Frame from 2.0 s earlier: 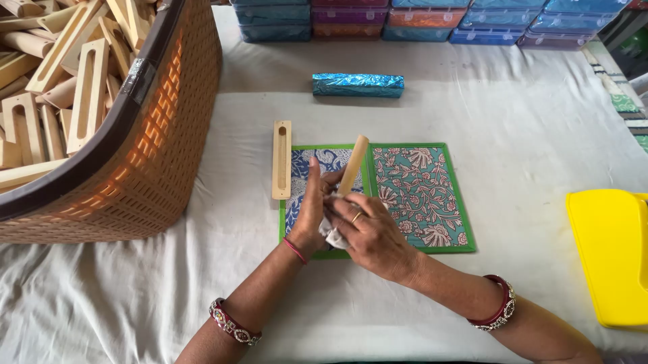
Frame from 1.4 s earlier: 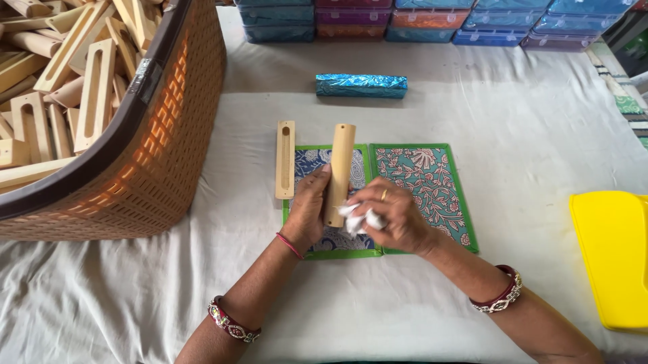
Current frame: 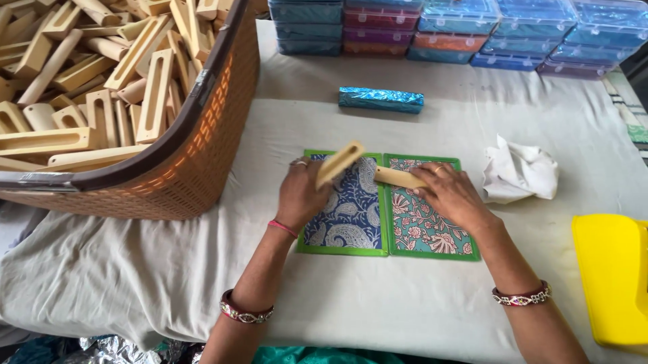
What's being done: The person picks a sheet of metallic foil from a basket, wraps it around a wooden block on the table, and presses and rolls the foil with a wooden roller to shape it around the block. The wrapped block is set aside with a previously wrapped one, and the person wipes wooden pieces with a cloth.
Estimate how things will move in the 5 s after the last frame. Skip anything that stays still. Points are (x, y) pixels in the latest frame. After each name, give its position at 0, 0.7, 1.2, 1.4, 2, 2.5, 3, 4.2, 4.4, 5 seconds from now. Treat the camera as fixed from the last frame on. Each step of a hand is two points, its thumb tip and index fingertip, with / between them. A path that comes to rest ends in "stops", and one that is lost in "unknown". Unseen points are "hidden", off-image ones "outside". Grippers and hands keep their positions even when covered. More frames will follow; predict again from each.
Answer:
rounded wooden block piece: (403, 179) (368, 187) (357, 191) (357, 190) (415, 164) (405, 140) stops
slotted wooden block piece: (337, 165) (345, 198) (351, 198) (350, 197) hidden hidden hidden hidden hidden hidden
left hand: (327, 184)/(322, 168) (329, 216)/(321, 187) (328, 216)/(320, 191) (327, 216)/(320, 190) (331, 212)/(325, 187) (329, 212)/(324, 186) (331, 212)/(325, 185) (284, 193)/(278, 170) (169, 162)/(134, 124) outside
right hand: (414, 195)/(417, 172) (385, 199)/(377, 177) (365, 202)/(353, 182) (364, 203)/(353, 181) (417, 181)/(414, 156) (408, 155)/(405, 132) (404, 153)/(402, 127) (377, 206)/(371, 179) (378, 205)/(372, 180) (380, 200)/(371, 181)

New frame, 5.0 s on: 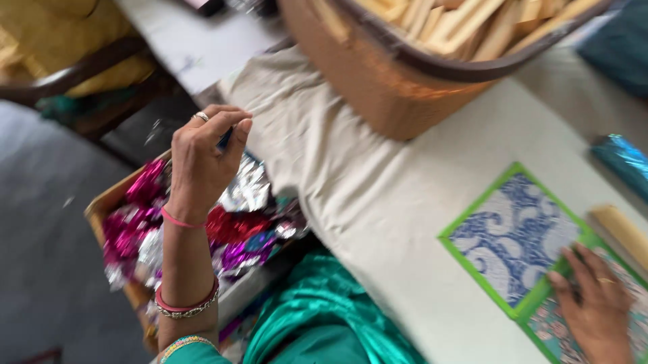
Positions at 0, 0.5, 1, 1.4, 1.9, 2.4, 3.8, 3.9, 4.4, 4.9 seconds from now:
blue and silver foil sheet: hidden hidden (256, 198) (256, 198) (248, 180) (253, 194) (252, 169) (253, 169) (228, 172) (249, 174)
left hand: (249, 120)/(249, 117) (271, 207)/(243, 163) (289, 229)/(287, 224) (298, 242)/(296, 236) (249, 199)/(246, 199) (262, 200)/(240, 167) (231, 201)/(235, 179) (235, 196)/(240, 181) (220, 177)/(234, 175) (216, 180)/(227, 181)
right hand: (553, 280)/(564, 256) (561, 258)/(581, 240) (265, 207)/(245, 187) (287, 156)/(289, 133) (278, 207)/(274, 205) (279, 191)/(275, 183) (291, 168)/(304, 150) (287, 168)/(301, 148) (272, 167)/(287, 145) (290, 179)/(295, 158)

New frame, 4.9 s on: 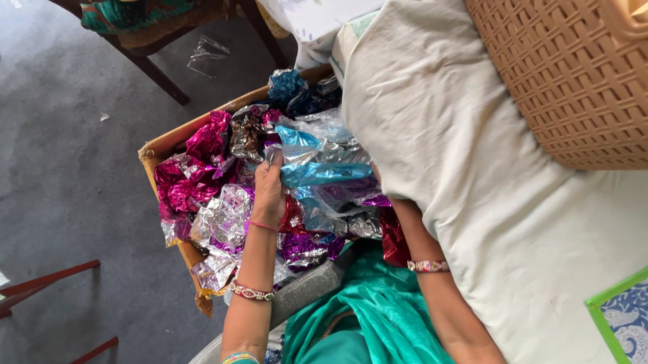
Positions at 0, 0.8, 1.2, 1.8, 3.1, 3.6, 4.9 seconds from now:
blue and silver foil sheet: (322, 160) (319, 180) (258, 169) (252, 175) outside outside outside
left hand: (281, 157)/(289, 158) (302, 202)/(302, 201) (195, 198)/(179, 181) (187, 190)/(171, 170) outside outside outside/(639, 248)
right hand: (352, 163)/(363, 141) (340, 150)/(335, 140) (336, 154)/(329, 141) (339, 167)/(328, 149) (508, 337)/(585, 306) outside outside

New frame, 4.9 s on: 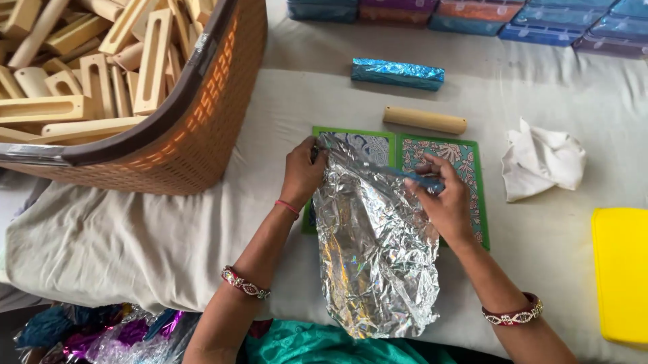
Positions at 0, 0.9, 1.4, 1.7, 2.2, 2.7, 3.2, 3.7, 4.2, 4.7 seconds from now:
blue and silver foil sheet: (377, 243) (399, 208) (392, 208) (387, 214) (396, 206) (393, 226) stops
left hand: (325, 151)/(321, 152) (390, 268)/(401, 209) (365, 259)/(357, 186) (347, 243)/(335, 175) (417, 214)/(423, 179) (415, 218)/(405, 193) (416, 216)/(410, 189) (420, 217)/(422, 187) (420, 211)/(419, 188) (422, 211)/(420, 186)
right hand: (409, 180)/(422, 159) (465, 162)/(496, 141) (389, 210)/(399, 169) (398, 213)/(407, 168) (444, 208)/(439, 188) (445, 289)/(432, 270) (484, 264)/(481, 255) (447, 254)/(451, 260) (452, 255)/(453, 261) (450, 245)/(452, 251)

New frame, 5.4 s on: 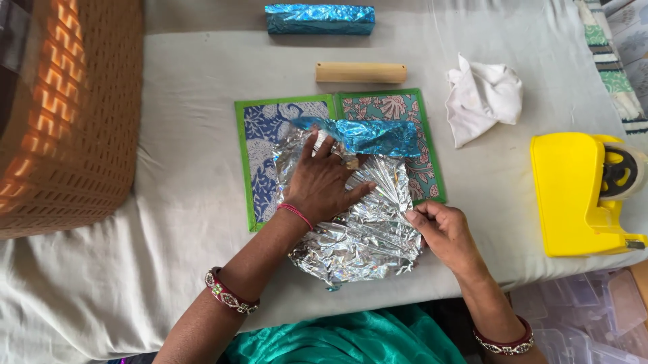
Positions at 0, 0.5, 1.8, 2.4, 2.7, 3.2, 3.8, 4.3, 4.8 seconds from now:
blue and silver foil sheet: (350, 200) (352, 200) (335, 217) (313, 227) (320, 225) (323, 225) (337, 219) (338, 197) (338, 168)
left hand: (375, 186)/(358, 161) (374, 188)/(360, 161) (317, 235)/(321, 194) (259, 197)/(270, 182) (266, 198)/(261, 191) (252, 200)/(253, 195) (287, 189)/(268, 142) (294, 181)/(296, 171) (276, 150)/(274, 143)
right hand: (409, 214)/(407, 219) (378, 160)/(376, 118) (385, 217)/(358, 208) (351, 266)/(328, 254) (381, 224)/(379, 208) (383, 200)/(383, 192) (392, 184)/(391, 167) (382, 156)/(379, 125) (386, 141)/(385, 120)

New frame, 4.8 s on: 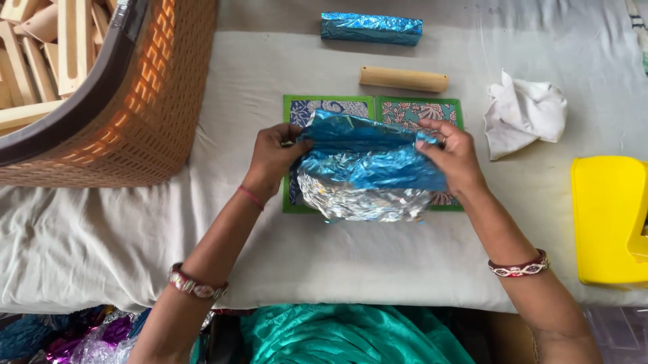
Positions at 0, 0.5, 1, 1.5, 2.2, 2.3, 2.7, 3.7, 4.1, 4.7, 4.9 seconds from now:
blue and silver foil sheet: (369, 166) (355, 171) (352, 165) (350, 161) (368, 164) (367, 163) (366, 163) (352, 162) (352, 162) (361, 173) (362, 171)
left hand: (313, 143)/(312, 137) (329, 133)/(328, 110) (312, 108)/(311, 75) (364, 180)/(349, 131) (375, 195)/(356, 135) (374, 195)/(355, 135) (373, 195)/(356, 137) (338, 183)/(325, 134) (360, 217)/(357, 171) (367, 231)/(354, 171) (366, 230)/(353, 169)
right hand: (418, 145)/(418, 125) (376, 169)/(360, 155) (343, 191)/(338, 147) (352, 202)/(342, 157) (392, 243)/(382, 205) (382, 246)/(376, 228) (382, 234)/(383, 229) (364, 222)/(359, 161) (361, 226)/(359, 163) (417, 246)/(411, 166) (428, 160)/(436, 117)

